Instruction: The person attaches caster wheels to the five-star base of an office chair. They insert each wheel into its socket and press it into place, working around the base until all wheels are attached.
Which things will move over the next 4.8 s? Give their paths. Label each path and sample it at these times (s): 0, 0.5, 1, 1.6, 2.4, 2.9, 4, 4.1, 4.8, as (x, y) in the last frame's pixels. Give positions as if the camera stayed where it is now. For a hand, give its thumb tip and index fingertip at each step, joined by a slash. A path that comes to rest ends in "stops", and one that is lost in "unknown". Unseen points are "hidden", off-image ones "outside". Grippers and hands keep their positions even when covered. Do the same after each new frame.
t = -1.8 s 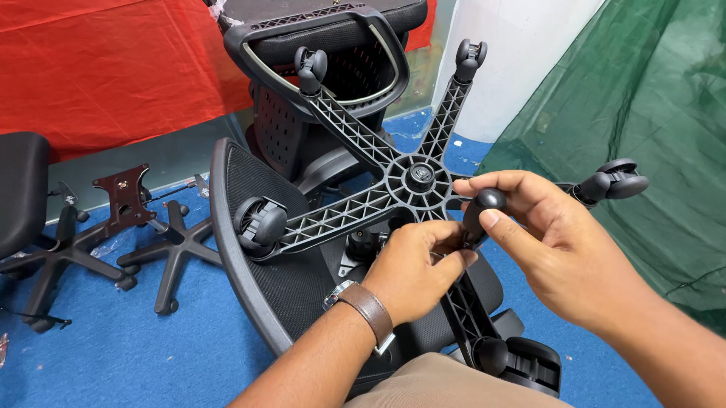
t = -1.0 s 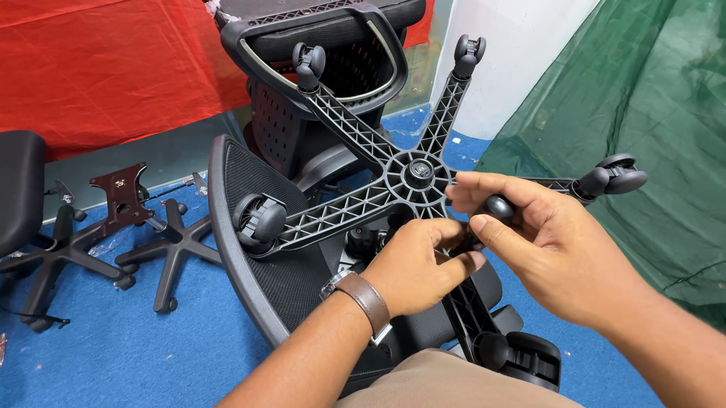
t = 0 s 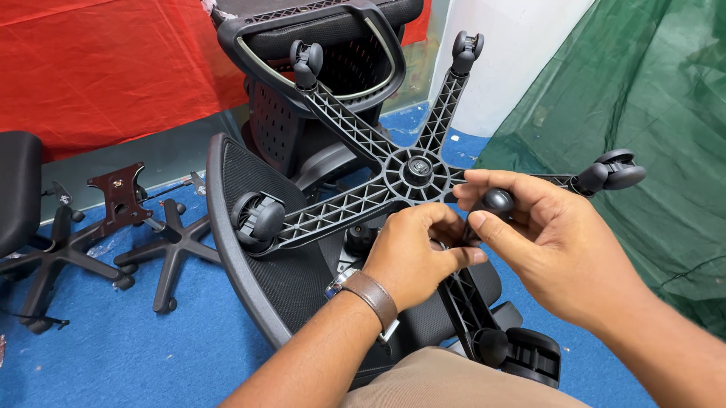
left hand: (478, 257)/(465, 240) (479, 255)/(460, 237) (477, 255)/(464, 234) (478, 249)/(480, 229) (484, 253)/(474, 236) (480, 258)/(473, 234) (482, 255)/(474, 239) (481, 258)/(467, 236) (479, 261)/(468, 244)
right hand: (479, 217)/(465, 183) (478, 216)/(469, 182) (479, 216)/(478, 188) (484, 205)/(467, 161) (485, 209)/(466, 176) (472, 216)/(470, 181) (484, 214)/(461, 180) (483, 215)/(474, 174) (481, 217)/(462, 185)

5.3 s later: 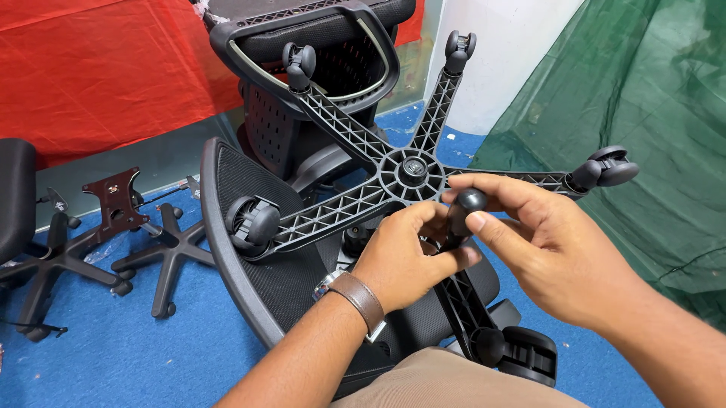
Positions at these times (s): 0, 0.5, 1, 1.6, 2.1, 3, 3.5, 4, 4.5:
black-handled screwdriver: (462, 216) (472, 213) (468, 212) (464, 223) (462, 223) (466, 218) (471, 215) (478, 215) (485, 225)
left hand: (478, 255)/(461, 228) (483, 252)/(467, 239) (472, 251)/(461, 240) (470, 260)/(451, 238) (473, 259)/(451, 240) (468, 255)/(456, 241) (470, 256)/(451, 237) (466, 261)/(455, 218) (344, 221)/(328, 196)
right hand: (470, 221)/(450, 188) (477, 217)/(467, 183) (479, 214)/(458, 175) (469, 224)/(462, 194) (470, 228)/(458, 196) (470, 235)/(459, 185) (473, 224)/(463, 185) (478, 223)/(468, 191) (486, 220)/(480, 193)

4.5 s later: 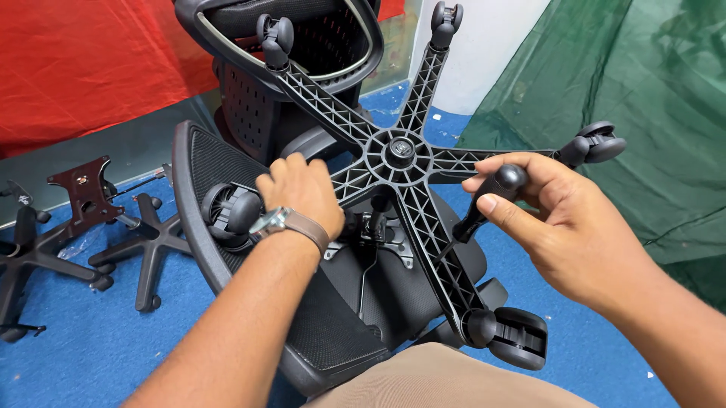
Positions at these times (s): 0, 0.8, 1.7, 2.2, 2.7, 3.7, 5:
black-handled screwdriver: (482, 206) (520, 194) (511, 179) (494, 188) (493, 189) (484, 199) (481, 206)
black five-star chair base with casters: (398, 156) (406, 164) (413, 159) (401, 152) stops
left hand: (337, 207)/(319, 182) (356, 250)/(343, 235) (413, 246)/(393, 264) (427, 234)/(408, 259) (446, 247)/(440, 227) (485, 234)/(472, 219) (484, 242)/(471, 230)
right hand: (484, 201)/(477, 174) (521, 189)/(514, 156) (526, 162)/(519, 134) (499, 180)/(490, 156) (494, 188)/(487, 156) (482, 211)/(479, 169) (484, 216)/(461, 180)

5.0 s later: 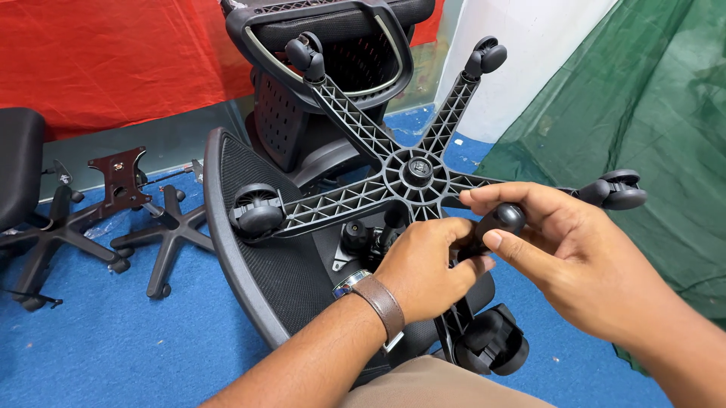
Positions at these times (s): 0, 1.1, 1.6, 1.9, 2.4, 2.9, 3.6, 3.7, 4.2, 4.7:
black-handled screwdriver: (491, 231) (492, 222) (474, 226) (472, 229) (467, 228) (487, 222) (504, 203) (493, 205) (468, 231) (487, 214)
left hand: (491, 266)/(479, 254) (487, 263)/(473, 237) (478, 269)/(463, 246) (478, 267)/(470, 248) (483, 264)/(475, 247) (482, 267)/(470, 251) (464, 277)/(465, 262) (456, 276)/(456, 268) (443, 283)/(438, 277) (450, 270)/(445, 263)
right hand: (493, 241)/(473, 203) (482, 235)/(486, 204) (471, 234)/(478, 206) (482, 236)/(464, 211) (480, 233)/(459, 205) (495, 227)/(476, 193) (497, 200)/(488, 167) (476, 203)/(469, 169) (454, 238)/(451, 207) (479, 218)/(476, 189)

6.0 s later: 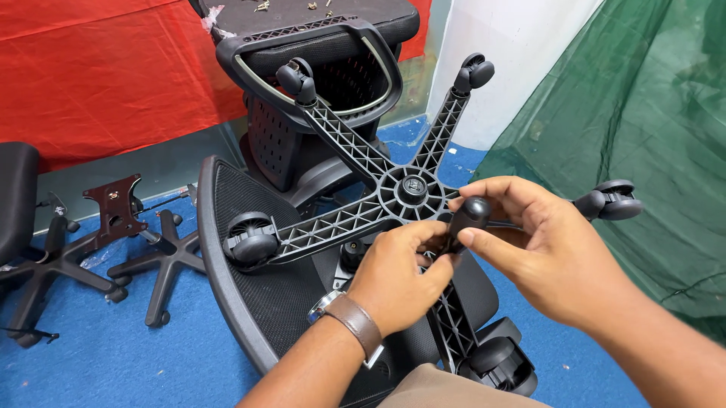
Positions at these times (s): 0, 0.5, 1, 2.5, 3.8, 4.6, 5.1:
black-handled screwdriver: (463, 226) (481, 246) (452, 236) (453, 232) (456, 237) (455, 233) (460, 229)
left hand: (461, 258)/(459, 238) (471, 282)/(462, 253) (465, 268)/(449, 253) (460, 267)/(448, 252) (465, 268)/(454, 249) (463, 269)/(451, 250) (456, 263)/(451, 247)
right hand: (468, 237)/(463, 201) (451, 231)/(447, 209) (441, 239)/(457, 214) (460, 244)/(443, 211) (452, 246)/(453, 210) (462, 240)/(447, 205) (471, 238)/(452, 198)

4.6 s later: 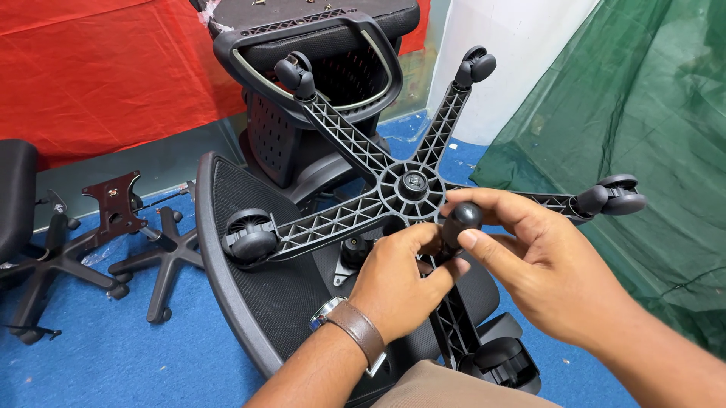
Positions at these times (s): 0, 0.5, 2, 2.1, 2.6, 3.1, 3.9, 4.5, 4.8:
black-handled screwdriver: (456, 230) (462, 226) (462, 231) (462, 230) (457, 225) (461, 231) (463, 227) (480, 213) (478, 197)
left hand: (464, 266)/(452, 247) (457, 260)/(453, 244) (466, 268)/(448, 247) (468, 268)/(448, 243) (457, 259)/(454, 243) (470, 268)/(440, 255) (459, 272)/(451, 237) (432, 277)/(406, 245) (436, 289)/(422, 319)
right hand: (463, 237)/(448, 202) (472, 235)/(453, 195) (450, 239)/(459, 207) (459, 240)/(466, 215) (462, 234)/(453, 200) (452, 245)/(469, 225) (465, 236)/(460, 207) (473, 217)/(468, 198) (470, 200)/(469, 183)

